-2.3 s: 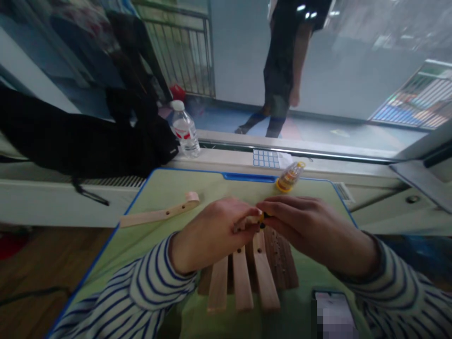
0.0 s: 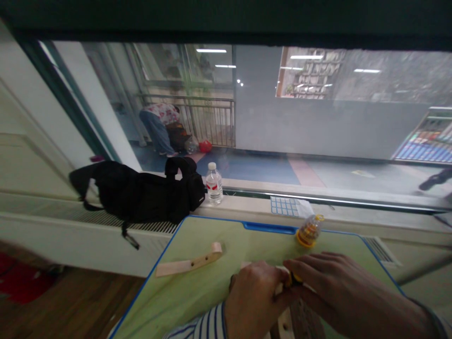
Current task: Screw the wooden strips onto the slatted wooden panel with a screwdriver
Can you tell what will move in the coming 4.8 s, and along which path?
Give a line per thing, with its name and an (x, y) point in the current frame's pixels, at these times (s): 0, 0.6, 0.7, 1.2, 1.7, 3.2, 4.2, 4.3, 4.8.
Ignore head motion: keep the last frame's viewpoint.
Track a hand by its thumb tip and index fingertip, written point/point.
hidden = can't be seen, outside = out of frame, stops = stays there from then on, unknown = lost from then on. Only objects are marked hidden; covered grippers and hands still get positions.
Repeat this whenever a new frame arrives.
yellow and black screwdriver: (295, 278) (298, 280) (297, 281) (297, 283) (297, 285) (295, 292) (295, 280) stops
left hand: (297, 288)/(289, 289) (299, 289)/(293, 286) (299, 290)/(293, 286) (300, 292)/(293, 288) (301, 292)/(293, 290) (302, 300)/(292, 293) (299, 290)/(296, 298) (298, 292)/(295, 299) (297, 291)/(289, 288)
right hand: (299, 292)/(290, 288) (301, 291)/(295, 291) (302, 293)/(296, 291) (305, 297)/(294, 294) (304, 296)/(297, 296) (307, 304)/(290, 292) (295, 292)/(303, 292) (294, 291)/(303, 293) (292, 289)/(298, 290)

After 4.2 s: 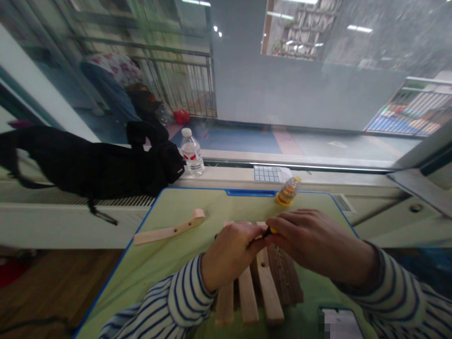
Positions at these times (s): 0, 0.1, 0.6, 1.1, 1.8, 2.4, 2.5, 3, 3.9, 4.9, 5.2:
left hand: (274, 238)/(271, 245) (273, 240)/(270, 246) (272, 240)/(266, 239) (271, 237)/(265, 240) (270, 241)/(268, 239) (270, 239)/(266, 243) (269, 238)/(268, 242) (270, 240)/(268, 239) (270, 240)/(268, 233) (266, 236)/(266, 239) (270, 240)/(267, 232)
right hand: (270, 240)/(277, 239) (269, 239)/(277, 240) (267, 238)/(273, 238) (273, 238)/(272, 238) (268, 236)/(275, 238) (272, 239)/(267, 236) (271, 239)/(271, 237) (268, 238)/(275, 237) (275, 237)/(266, 231) (267, 234)/(274, 231) (268, 234)/(271, 230)

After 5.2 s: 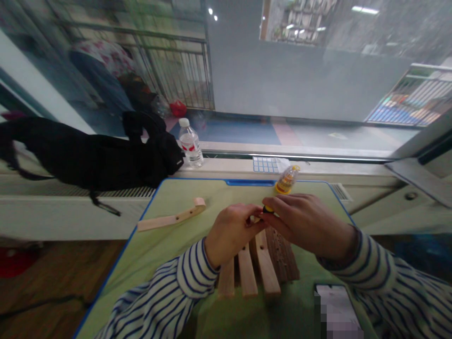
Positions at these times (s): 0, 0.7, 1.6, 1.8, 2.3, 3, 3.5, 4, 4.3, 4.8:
yellow and black screwdriver: (268, 209) (265, 213) (264, 221) (259, 222) (271, 217) (261, 223) (259, 221) (261, 219) (265, 221) (261, 220)
left hand: (267, 224)/(264, 217) (266, 222)/(264, 221) (258, 218)/(263, 215) stops
right hand: (265, 217)/(268, 214) (267, 219)/(259, 208) (266, 223)/(264, 221) (262, 222)/(265, 223) (264, 217)/(272, 220) (268, 225)/(265, 228) (264, 223)/(267, 226) (264, 221)/(269, 223) (268, 232)/(264, 227) (263, 227)/(262, 223)

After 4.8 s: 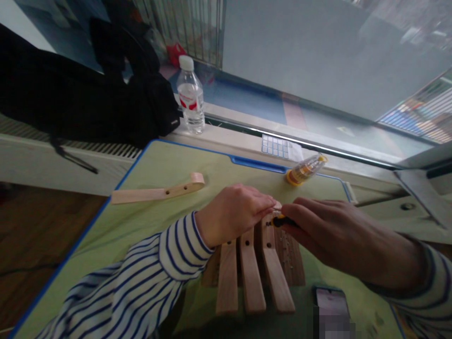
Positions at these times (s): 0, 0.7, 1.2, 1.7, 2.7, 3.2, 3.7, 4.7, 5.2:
yellow and black screwdriver: (284, 221) (283, 217) (297, 211) (286, 215) (297, 213) (288, 217) (288, 212) stops
left hand: (276, 210)/(279, 209) (278, 222)/(283, 214) (288, 225)/(280, 217) (289, 228)/(277, 217) (288, 227)/(282, 218) (286, 226)/(280, 223) (286, 226)/(281, 219) (288, 225)/(279, 221) (286, 224)/(283, 222)
right hand: (287, 231)/(284, 225) (284, 221)/(292, 220) (290, 226)/(289, 205) (293, 227)/(284, 216) (299, 228)/(287, 204) (293, 228)/(283, 213) (287, 223)/(283, 209) (296, 228)/(283, 209) (292, 222)/(287, 205)

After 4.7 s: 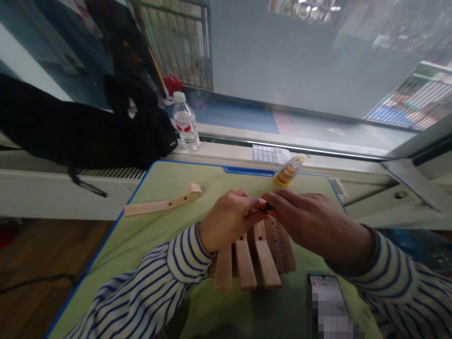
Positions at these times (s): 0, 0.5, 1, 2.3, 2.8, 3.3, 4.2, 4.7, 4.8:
right hand: (274, 217)/(263, 203) (270, 212)/(267, 200) (273, 215)/(262, 200) (271, 213)/(271, 211) (270, 216)/(266, 202) (277, 215)/(266, 209) (273, 214)/(270, 209) (277, 218)/(263, 208) (275, 218)/(263, 206)

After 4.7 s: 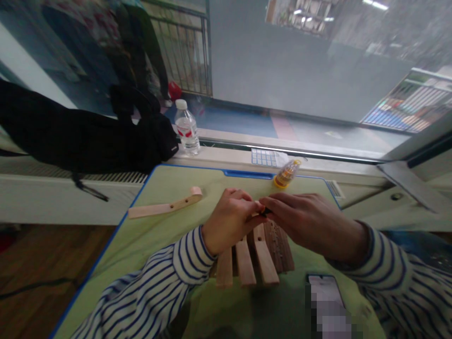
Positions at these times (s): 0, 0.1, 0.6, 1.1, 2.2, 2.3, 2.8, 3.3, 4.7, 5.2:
right hand: (275, 218)/(262, 209) (273, 218)/(262, 208) (270, 216)/(267, 212) (274, 213)/(265, 212) (273, 216)/(267, 213) (273, 216)/(267, 213) (273, 215)/(271, 213) (275, 212)/(268, 210) stops

